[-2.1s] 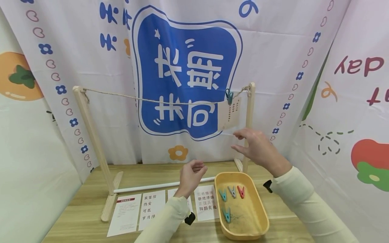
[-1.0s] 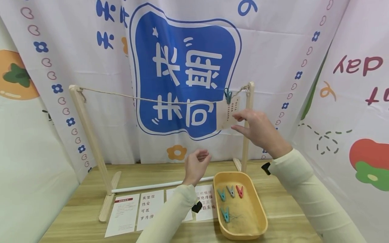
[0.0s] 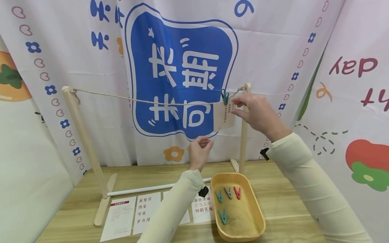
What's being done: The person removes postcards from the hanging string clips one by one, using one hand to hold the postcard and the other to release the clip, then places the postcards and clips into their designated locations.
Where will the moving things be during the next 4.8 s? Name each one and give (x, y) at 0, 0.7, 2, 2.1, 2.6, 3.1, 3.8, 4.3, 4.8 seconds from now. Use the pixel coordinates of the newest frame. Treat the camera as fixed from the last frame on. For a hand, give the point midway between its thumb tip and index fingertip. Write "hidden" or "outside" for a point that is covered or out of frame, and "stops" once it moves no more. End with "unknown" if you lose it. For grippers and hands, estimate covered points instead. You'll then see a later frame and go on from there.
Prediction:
white postcard with small red text columns: (224, 115) (224, 115) (220, 114) (220, 114) (220, 115) (221, 114) (219, 115) (217, 115) (215, 118)
left hand: (206, 140) (211, 133) (203, 127) (203, 127) (203, 127) (203, 127) (202, 128) (201, 129) (199, 132)
right hand: (226, 108) (222, 98) (218, 96) (218, 97) (219, 96) (224, 95) (227, 92) (225, 97) (225, 98)

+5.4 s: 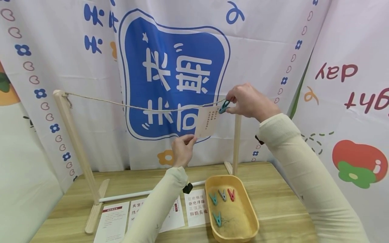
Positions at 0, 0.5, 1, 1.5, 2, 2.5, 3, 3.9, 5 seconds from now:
white postcard with small red text columns: (207, 122) (205, 124) (203, 124) (201, 126) (198, 126) (197, 129) (197, 133) (195, 138) (190, 149)
dark teal clothespin: (224, 107) (222, 111) (221, 116) (220, 120) (222, 127) (225, 131) (227, 135) (226, 143) (227, 155)
left hand: (191, 136) (190, 139) (188, 140) (186, 142) (185, 144) (184, 147) (185, 151) (184, 156) (178, 168)
right hand: (220, 108) (219, 112) (218, 117) (216, 122) (218, 128) (220, 132) (221, 136) (219, 143) (218, 153)

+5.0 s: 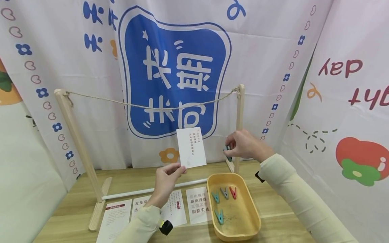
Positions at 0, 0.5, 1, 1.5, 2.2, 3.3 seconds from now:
white postcard with small red text columns: (191, 147) (188, 152) (183, 159) (179, 163) (175, 172) (172, 198)
dark teal clothespin: (228, 153) (228, 160) (228, 168) (228, 178) (230, 190) (231, 205)
left hand: (180, 166) (175, 171) (171, 176) (167, 182) (162, 191) (158, 218)
right hand: (219, 151) (219, 157) (220, 166) (220, 174) (222, 184) (224, 201)

